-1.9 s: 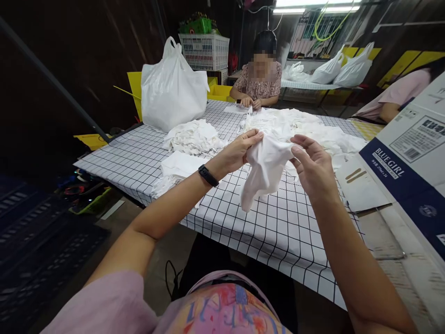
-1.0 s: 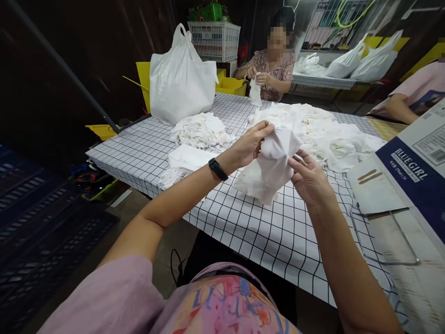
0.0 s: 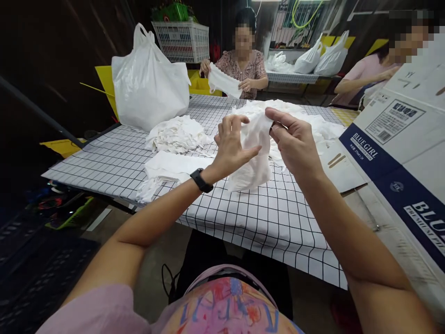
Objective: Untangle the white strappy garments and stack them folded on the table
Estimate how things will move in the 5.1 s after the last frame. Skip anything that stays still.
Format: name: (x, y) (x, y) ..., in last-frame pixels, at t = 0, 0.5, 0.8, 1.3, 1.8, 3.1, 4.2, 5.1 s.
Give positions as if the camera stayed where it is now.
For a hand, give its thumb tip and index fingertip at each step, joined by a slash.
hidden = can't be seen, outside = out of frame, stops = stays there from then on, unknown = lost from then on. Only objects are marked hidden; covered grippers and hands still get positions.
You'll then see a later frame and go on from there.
white strappy camisole top: (256, 154) (249, 154) (256, 152) (269, 150) (240, 192) (234, 197) (246, 169) (249, 172)
left hand: (266, 147)/(251, 123) (258, 140)/(254, 136) (255, 140)/(253, 144) (263, 147)/(257, 148) (231, 187)/(230, 186) (216, 193)/(222, 193) (205, 157)/(205, 164) (212, 161)/(204, 164)
right hand: (267, 125)/(266, 113) (264, 127)/(264, 109) (276, 120)/(275, 104) (310, 122)/(315, 104) (224, 223)/(214, 220) (239, 176)/(237, 178) (279, 146)/(281, 145) (290, 149)/(291, 151)

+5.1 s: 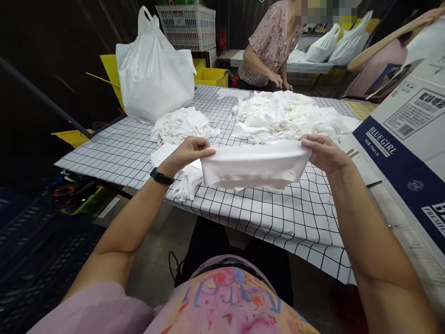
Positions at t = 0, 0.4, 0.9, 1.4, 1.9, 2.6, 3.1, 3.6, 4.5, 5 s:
white strappy camisole top: (254, 165) (261, 158) (273, 141) (295, 121) (291, 141) (285, 149) (280, 151) (282, 232) (254, 189) (258, 185)
left hand: (218, 153)/(209, 156) (217, 146)/(210, 145) (225, 116)/(221, 113) (228, 77)/(221, 58) (219, 87)/(215, 44) (243, 106)/(236, 98) unknown
right hand: (300, 142)/(300, 145) (320, 139)/(318, 141) (338, 127)/(337, 129) (431, 91)/(435, 108) (417, 141)/outside (373, 153)/(376, 152) outside/(437, 147) outside (286, 175)/(286, 178) (287, 175)/(290, 171)

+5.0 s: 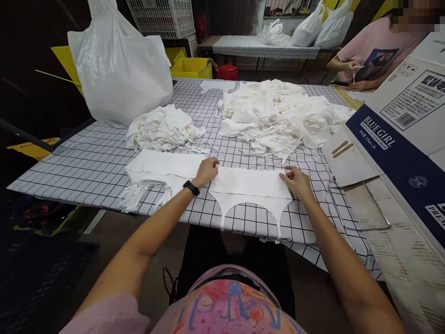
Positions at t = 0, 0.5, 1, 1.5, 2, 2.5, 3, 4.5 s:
white strappy camisole top: (250, 188) (251, 188) (254, 188) (252, 189) (259, 201) (256, 193) (253, 187) (255, 186)
left hand: (215, 168)/(219, 165) (226, 181)/(227, 175) (241, 192)/(245, 179) (227, 173)/(226, 168) (222, 189)/(220, 188) (219, 176)/(221, 170) (217, 169)/(222, 163) (223, 168)/(220, 166)
right hand: (280, 174)/(283, 169) (281, 189)/(279, 185) (285, 193)/(282, 188) (279, 180)/(283, 180) (295, 205)/(297, 199) (284, 182)/(289, 185) (283, 178)/(286, 178) (287, 174)/(289, 175)

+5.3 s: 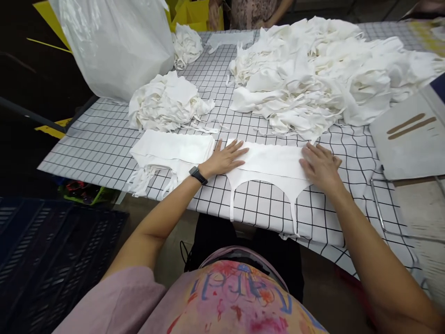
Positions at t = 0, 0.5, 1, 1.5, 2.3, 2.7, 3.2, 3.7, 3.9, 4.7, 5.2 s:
left hand: (243, 161)/(249, 149) (259, 169)/(264, 152) (242, 153)/(243, 140) (241, 152)/(245, 142) (263, 172)/(268, 158) (301, 207)/(311, 189) stops
right hand: (304, 159)/(302, 150) (303, 166)/(300, 152) (287, 167)/(282, 152) (254, 175)/(247, 162) (308, 225)/(302, 225) (287, 241)/(282, 236) (315, 294)/(299, 283) (295, 280)/(286, 271) (292, 241)/(289, 237) (324, 285)/(319, 271) (347, 302)/(324, 291)

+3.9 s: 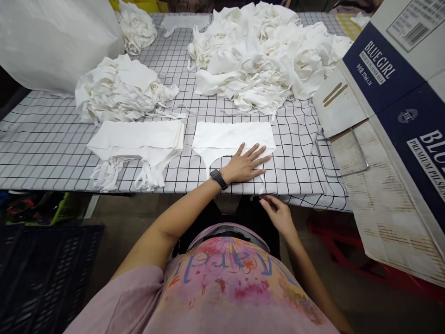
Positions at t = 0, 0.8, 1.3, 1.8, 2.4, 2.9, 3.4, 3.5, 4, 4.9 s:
left hand: (265, 172)/(271, 156) (265, 172)/(272, 156) (265, 172)/(272, 156) (267, 171)/(272, 158) (270, 197)/(266, 200) (267, 189)/(262, 198) (249, 162)/(251, 164) (244, 153)/(248, 153) (244, 145)/(243, 151) (246, 146)/(241, 150)
right hand: (261, 199)/(260, 199) (284, 221)/(280, 212) (293, 220)/(280, 220) (284, 215)/(271, 211) (267, 193)/(269, 175) (259, 177)/(260, 179) (259, 160)/(259, 164) (258, 157)/(258, 163) (253, 152)/(253, 158) (250, 140)/(250, 147)

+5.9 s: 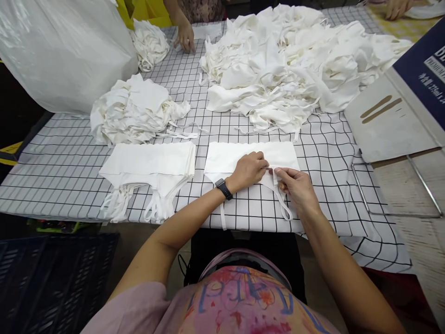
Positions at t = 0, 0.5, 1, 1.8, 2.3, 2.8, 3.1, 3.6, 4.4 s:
right hand: (273, 168)/(273, 172) (267, 168)/(271, 178) (265, 169)/(278, 180) (267, 170)/(278, 177) (272, 167)/(274, 178) (275, 169)/(275, 180) (276, 167)/(276, 180) (273, 169)/(274, 177) (269, 172)/(280, 180)

